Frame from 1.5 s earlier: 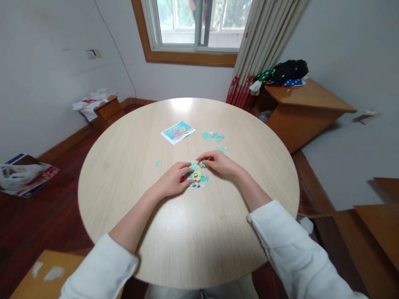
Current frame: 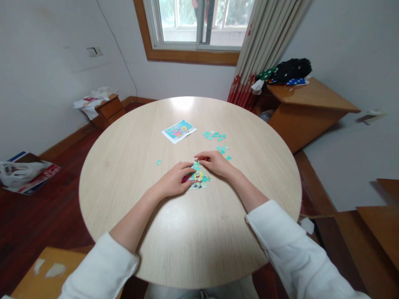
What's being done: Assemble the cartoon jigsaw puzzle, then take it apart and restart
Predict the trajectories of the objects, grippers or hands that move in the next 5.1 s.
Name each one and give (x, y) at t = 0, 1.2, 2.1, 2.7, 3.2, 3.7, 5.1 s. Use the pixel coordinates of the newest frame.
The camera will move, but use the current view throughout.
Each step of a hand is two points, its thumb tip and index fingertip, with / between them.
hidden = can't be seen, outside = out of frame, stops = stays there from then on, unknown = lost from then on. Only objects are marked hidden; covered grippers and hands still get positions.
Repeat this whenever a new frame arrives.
small turquoise jigsaw piece: (196, 161) (176, 163) (175, 162) (174, 162) (176, 166) (177, 165) hidden
left hand: (195, 180)/(199, 174) (177, 160)/(175, 161) (173, 160)/(177, 160) (176, 160)/(176, 158) (177, 164)/(174, 166) (176, 164)/(173, 167) (154, 157)/(153, 158)
right hand: (199, 162)/(193, 159) (188, 163)/(190, 162) (190, 165)/(189, 165) (190, 165)/(189, 166) (190, 165)/(189, 166) (190, 166)/(189, 167) (229, 146)/(225, 145)

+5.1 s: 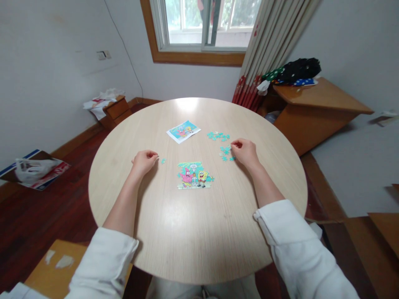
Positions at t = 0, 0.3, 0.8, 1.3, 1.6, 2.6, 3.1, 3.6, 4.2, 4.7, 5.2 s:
partly assembled cartoon jigsaw puzzle: (193, 176) (193, 176) (193, 176) (193, 176) (193, 176) (193, 176) (193, 176) (195, 175) (194, 169) (191, 164) (191, 164)
small turquoise jigsaw piece: (163, 161) (163, 161) (163, 160) (165, 160) (177, 165) (177, 165) (177, 165) hidden hidden hidden hidden
left hand: (159, 156)/(158, 157) (165, 161)/(163, 159) (166, 161)/(164, 160) (169, 160)/(165, 160) (181, 163)/(178, 164) (178, 163)/(177, 165) (177, 164)/(177, 166) (188, 167)/(188, 164) (191, 174)/(192, 163) stops
right hand: (234, 146)/(230, 146) (235, 149)/(230, 148) (233, 149)/(229, 148) (233, 149)/(230, 148) (233, 150)/(229, 149) (232, 150)/(228, 149) (220, 154)/(221, 152) (222, 153)/(221, 152) (230, 160)/(233, 158) (228, 157)/(230, 157) (226, 160)/(228, 156)

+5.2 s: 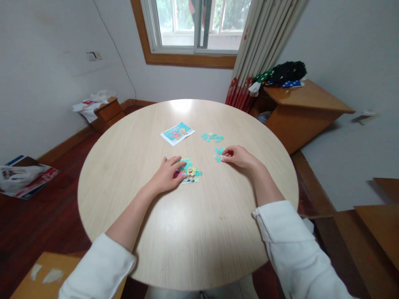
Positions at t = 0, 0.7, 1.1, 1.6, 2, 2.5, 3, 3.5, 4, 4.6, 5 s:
small turquoise jigsaw piece: (221, 157) (206, 168) (206, 168) (205, 168) (204, 168) (200, 168) (198, 172) (198, 171) (199, 166) stops
left hand: (186, 175)/(187, 165) (193, 183)/(197, 178) (192, 181)/(196, 177) (191, 181)/(196, 177) (191, 181)/(196, 177) (191, 181)/(196, 177) (191, 181)/(196, 177) (191, 182)/(197, 175) (180, 172)/(187, 174) stops
right hand: (221, 161)/(222, 157) (208, 169)/(210, 167) (209, 171)/(208, 168) (207, 170)/(206, 167) (205, 171)/(204, 169) (199, 174)/(196, 169) (199, 177)/(199, 176) (198, 176)/(199, 174) (198, 163)/(197, 162) stops

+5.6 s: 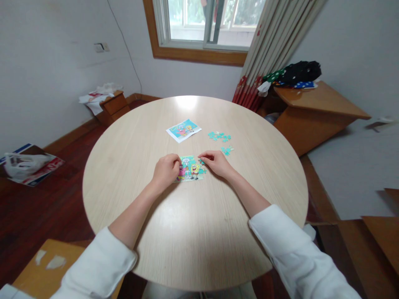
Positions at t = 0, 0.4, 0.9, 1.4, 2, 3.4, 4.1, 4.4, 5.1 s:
small turquoise jigsaw piece: (201, 162) (201, 162) (191, 164) (186, 165) (175, 175) hidden hidden hidden hidden
left hand: (176, 163)/(182, 167) (167, 158)/(173, 160) (176, 158)/(178, 158) (191, 165)/(186, 165) (177, 171)/(174, 172) (174, 164)/(161, 164) (157, 151)/(154, 155) stops
right hand: (200, 159)/(197, 159) (200, 158)/(196, 157) (190, 164)/(188, 162) (185, 165)/(189, 164) (186, 169)/(186, 171) (195, 160)/(194, 161) (232, 149)/(230, 147) (230, 150)/(230, 149) (235, 146)/(231, 147)

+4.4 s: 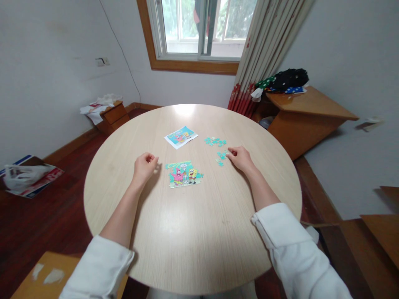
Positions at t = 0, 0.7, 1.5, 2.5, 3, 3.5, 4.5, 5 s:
small turquoise jigsaw piece: (226, 153) (228, 150) (211, 156) (205, 170) (201, 174) (200, 178) stops
left hand: (157, 158)/(155, 162) (157, 158)/(154, 162) (159, 157)/(156, 162) (160, 158)/(158, 163) (175, 167)/(169, 169) (183, 180)/(173, 179) stops
right hand: (227, 154)/(226, 154) (230, 150)/(227, 152) (211, 155)/(210, 153) (203, 169)/(203, 167) (201, 176)/(201, 175) (201, 179)/(201, 180) (201, 177)/(200, 178) (199, 177)/(201, 176)

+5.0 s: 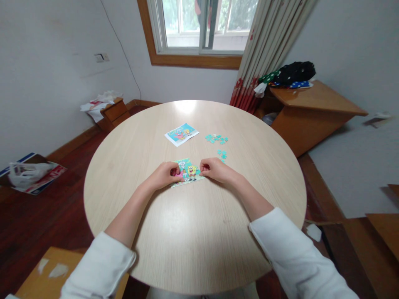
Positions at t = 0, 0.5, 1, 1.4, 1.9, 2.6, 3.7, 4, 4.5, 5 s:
small turquoise jigsaw piece: (222, 162) (222, 162) (220, 159) (219, 158) (206, 174) (204, 174) (203, 168) (206, 174) stops
left hand: (184, 179)/(176, 178) (179, 167)/(172, 171) (168, 159)/(166, 164) (169, 160)/(166, 164) (183, 174)/(173, 172) (183, 173)/(172, 173) (184, 172)/(179, 173) (186, 180)/(181, 178) stops
right hand: (200, 175)/(202, 174) (224, 150)/(225, 151) (217, 158)/(219, 156) (215, 160)/(217, 158) (205, 174)/(204, 174) (205, 174)/(203, 175) (202, 167)/(202, 166) (205, 173)/(203, 175) stops

